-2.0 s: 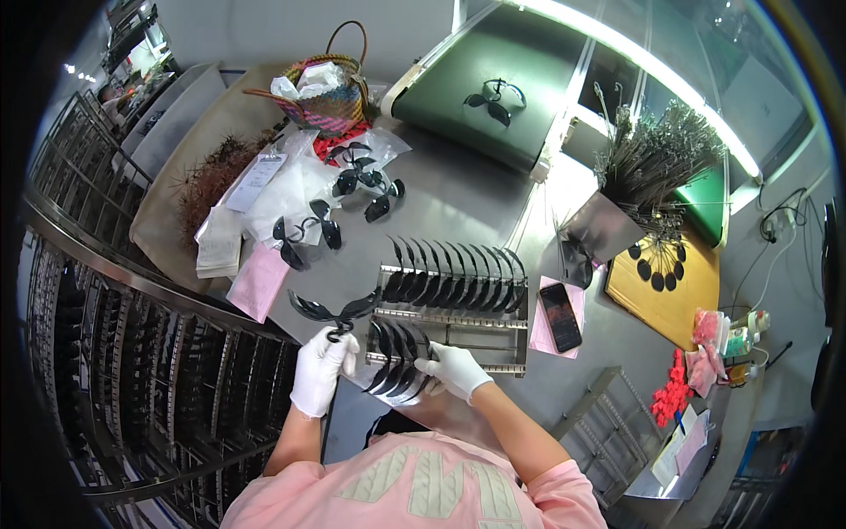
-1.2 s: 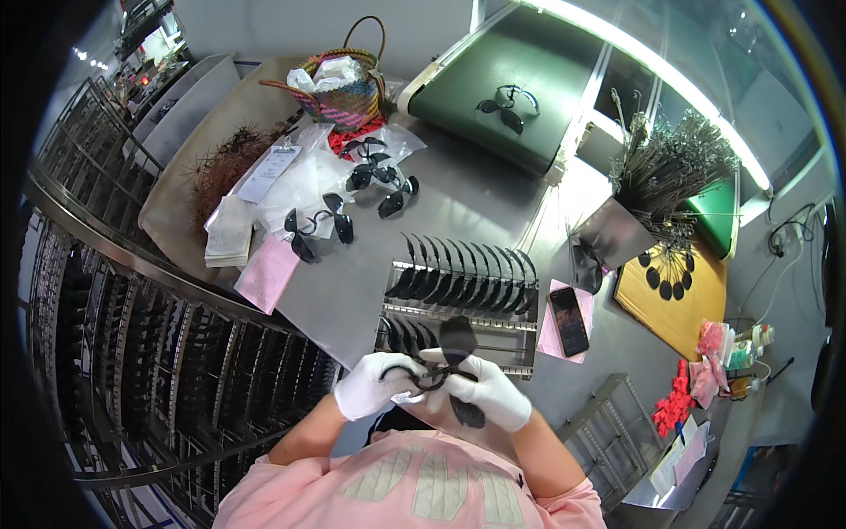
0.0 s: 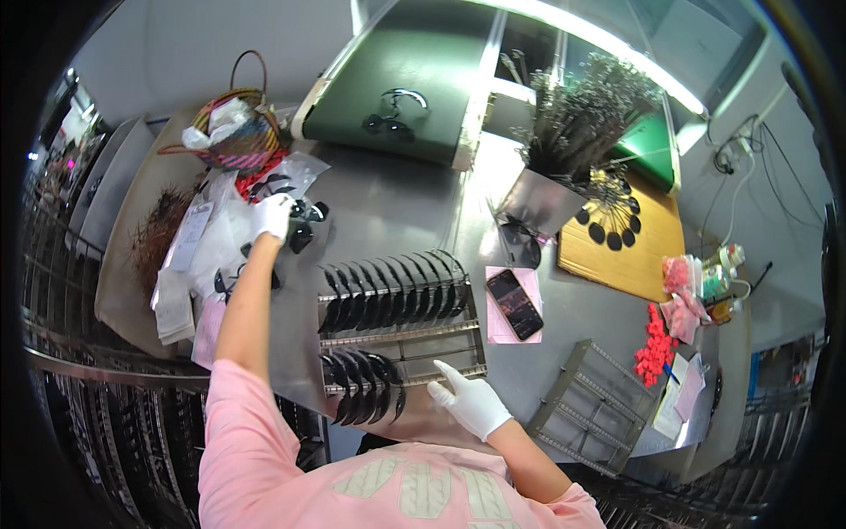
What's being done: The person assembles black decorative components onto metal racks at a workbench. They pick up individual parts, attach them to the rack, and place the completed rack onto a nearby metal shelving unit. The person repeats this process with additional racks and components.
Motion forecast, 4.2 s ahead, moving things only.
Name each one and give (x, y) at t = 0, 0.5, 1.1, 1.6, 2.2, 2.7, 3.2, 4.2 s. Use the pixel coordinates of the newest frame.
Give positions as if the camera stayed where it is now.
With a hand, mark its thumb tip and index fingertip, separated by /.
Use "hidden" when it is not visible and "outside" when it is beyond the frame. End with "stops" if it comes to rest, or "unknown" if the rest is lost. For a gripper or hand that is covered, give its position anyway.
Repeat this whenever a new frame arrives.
black four-lens molding: (299, 220) (364, 370) (295, 350) (418, 403) (420, 377) (421, 383) (419, 382) hidden
black four-lens molding: (271, 186) (271, 186) (271, 186) (271, 186) (271, 186) (278, 202) (277, 194) (303, 358)
left hand: (294, 197)/(289, 195) (350, 377)/(349, 362) (292, 367)/(313, 379) (376, 398)/(382, 404) (223, 229)/(211, 212) (268, 197)/(257, 188) (265, 182)/(264, 180) (318, 378)/(334, 387)
right hand: (429, 386)/(442, 360) (392, 381)/(369, 372) (412, 368)/(417, 351) (410, 405)/(395, 371) (429, 375)/(435, 356) (420, 378)/(428, 376) (435, 370)/(434, 365) (468, 373)/(463, 369)

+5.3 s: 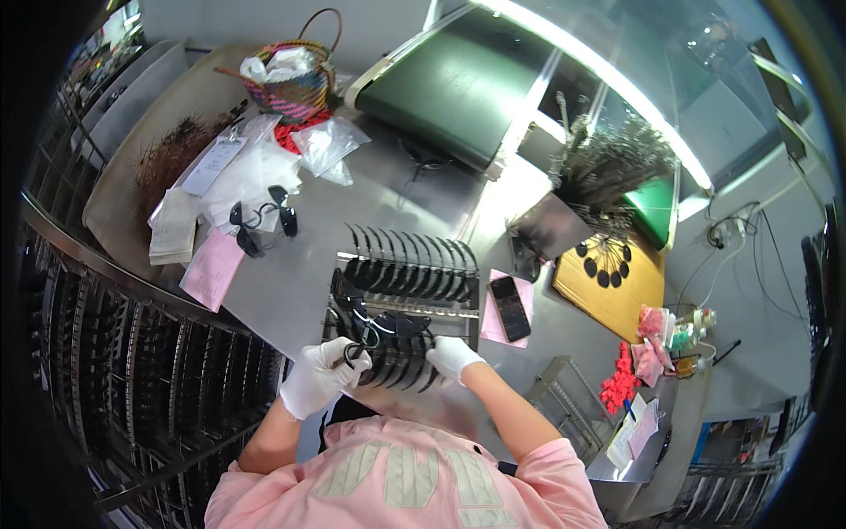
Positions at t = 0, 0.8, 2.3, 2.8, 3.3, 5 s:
black four-lens molding: (368, 321) (490, 377) hidden hidden hidden hidden
black four-lens molding: (424, 157) (424, 157) (428, 328) (361, 281) (346, 291) (472, 361)
left hand: (366, 362)/(364, 366) (391, 350)/(394, 363) (403, 320)/(406, 306) (393, 304)/(392, 318) (367, 316)/(370, 331) (221, 155)/(202, 126)
right hand: (431, 353)/(430, 360) (478, 373)/(487, 354) (459, 330)/(428, 324) (476, 344)/(479, 323) (457, 358)/(451, 354) (471, 358)/(468, 343)

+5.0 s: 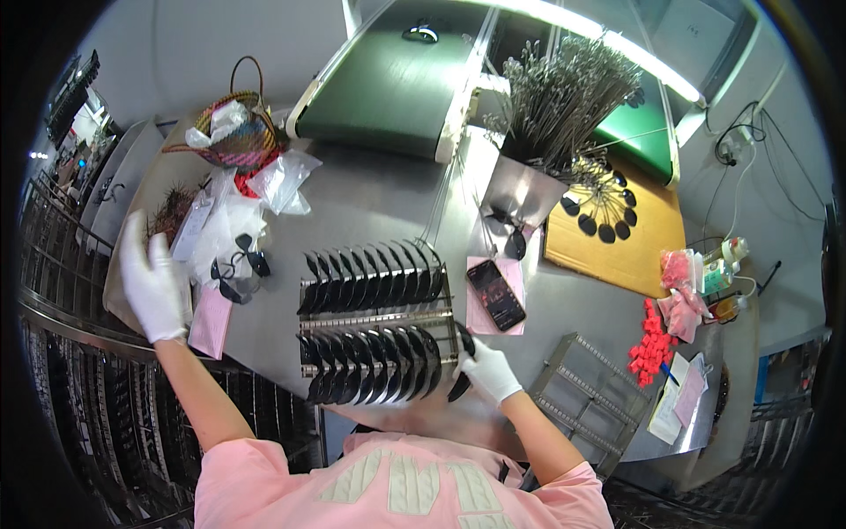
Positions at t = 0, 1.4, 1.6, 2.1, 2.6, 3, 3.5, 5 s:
thin metal locking wire: hidden (190, 349) (250, 344) (269, 357) (284, 359) (287, 363) (285, 369) (303, 375)
left hand: (158, 236)/(140, 218) (177, 332)/(182, 328) (251, 341)/(254, 340) (230, 344)/(233, 341) (259, 350)/(261, 348) (272, 357)/(275, 355) (274, 362)/(277, 361) (269, 371)/(276, 363)
right hand: (462, 357)/(459, 341) (432, 363)/(406, 335) (424, 377)/(391, 343) (369, 386)/(329, 360) (373, 393)/(347, 361) (377, 394)/(349, 360) (382, 396)/(357, 359) (416, 375)/(384, 358)

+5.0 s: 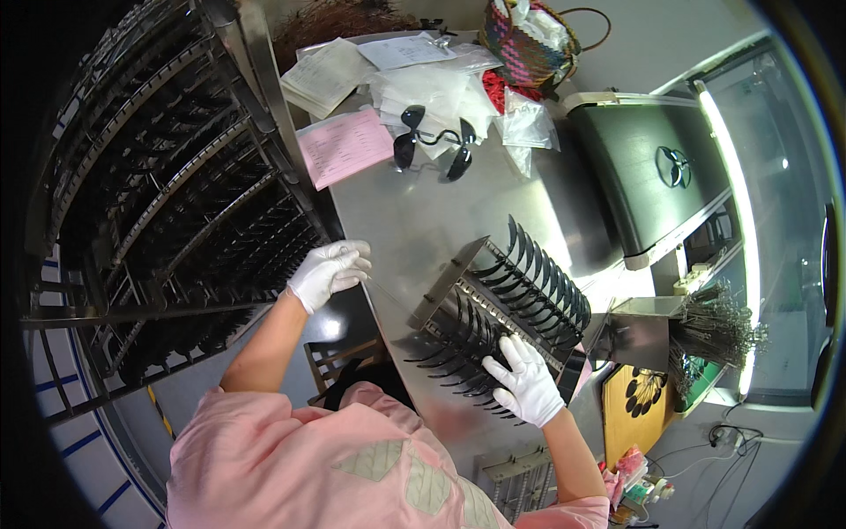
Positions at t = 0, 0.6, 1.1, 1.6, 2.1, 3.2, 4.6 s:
thin metal locking wire: (381, 287) (391, 273) (380, 269) (380, 268) (394, 279) (445, 339) (469, 355)
left hand: (355, 251)/(362, 248) (361, 222)/(371, 224) (358, 226)/(361, 231) (362, 227)/(360, 234) (378, 233)/(362, 242) (415, 306)/(401, 310) (408, 291)/(395, 309)
right hand: (491, 392)/(485, 358) (479, 368)/(463, 341) (484, 384)/(473, 355) (482, 385)/(474, 354) (483, 387)/(476, 357) (505, 384)/(517, 347) (531, 414)/(527, 399)

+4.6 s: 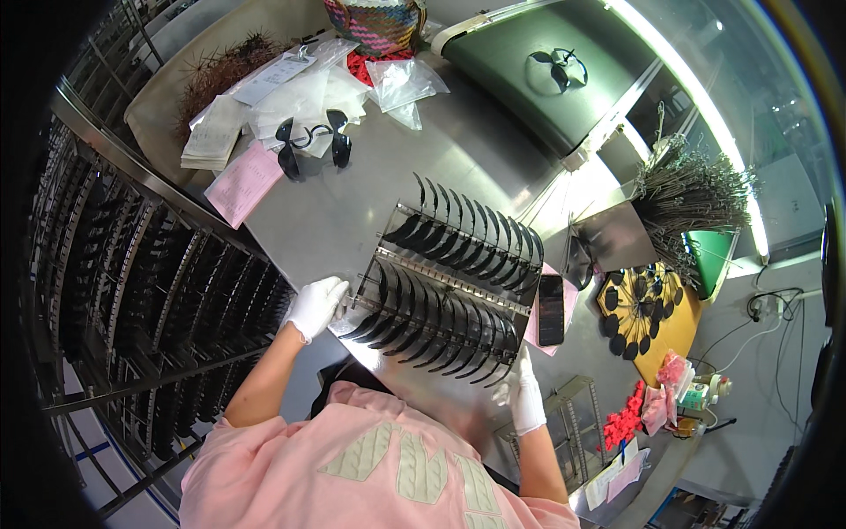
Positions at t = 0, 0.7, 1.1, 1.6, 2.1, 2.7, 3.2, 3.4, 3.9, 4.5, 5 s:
metal rack with rows of black lenses: (447, 283) (451, 280) (440, 288) (409, 290) (399, 282) (413, 307) (424, 311) stops
thin metal locking wire: hidden hidden hidden hidden hidden (550, 208) (550, 208) (535, 214) (552, 221) (288, 195) (346, 217)
left hand: (345, 283)/(342, 304) (355, 308)/(342, 301) (334, 299)/(323, 300) (386, 304)/(399, 310) (404, 282)/(417, 286) (294, 333)/(300, 340) (351, 215)/(358, 210) (325, 223)/(332, 217) (326, 221)/(332, 213) (311, 199)/(317, 202) (349, 213)/(354, 214)
right hand: (523, 359)/(518, 346) (500, 370)/(533, 345) (492, 381)/(514, 354) (426, 402)/(448, 407) (448, 390)/(465, 396) (460, 390)/(468, 385) (529, 262)/(537, 264) (508, 247)/(517, 247) (544, 239)/(540, 243) (411, 268)/(390, 224) (430, 290)/(411, 244)

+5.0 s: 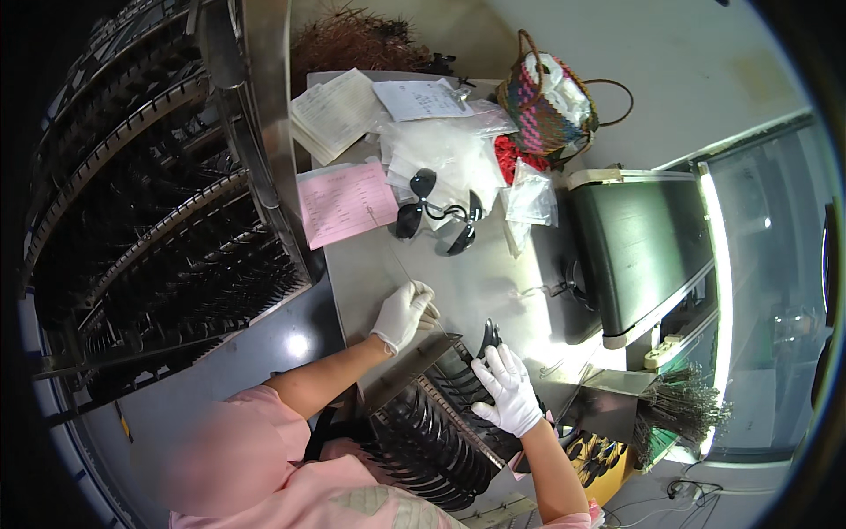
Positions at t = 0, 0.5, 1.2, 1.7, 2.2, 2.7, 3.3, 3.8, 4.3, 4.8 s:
metal rack with rows of black lenses: (452, 418) (452, 418) (452, 418) (449, 421) (442, 412) (433, 396) (339, 300) (123, 447) (81, 382) (74, 327)
thin metal locking wire: (426, 300) (434, 320) (476, 367) (486, 385) (484, 385) hidden hidden hidden hidden hidden
left hand: (427, 294)/(429, 297) (423, 286)/(430, 289) (432, 301)/(438, 303) (443, 348)/(438, 310) (432, 342)/(442, 314) (346, 410)/(361, 412) (362, 392)/(384, 374) (128, 479)/(98, 425) (79, 419)/(55, 354) (62, 350)/(34, 299)
right hand: (470, 406)/(475, 362) (481, 419)/(488, 378) (508, 422)/(512, 392) (527, 412)/(544, 390) (540, 404)/(541, 393) (444, 491)/(452, 495) (378, 464)/(378, 453) (373, 417)/(375, 392) (374, 419)/(380, 394) (379, 417)/(382, 391)

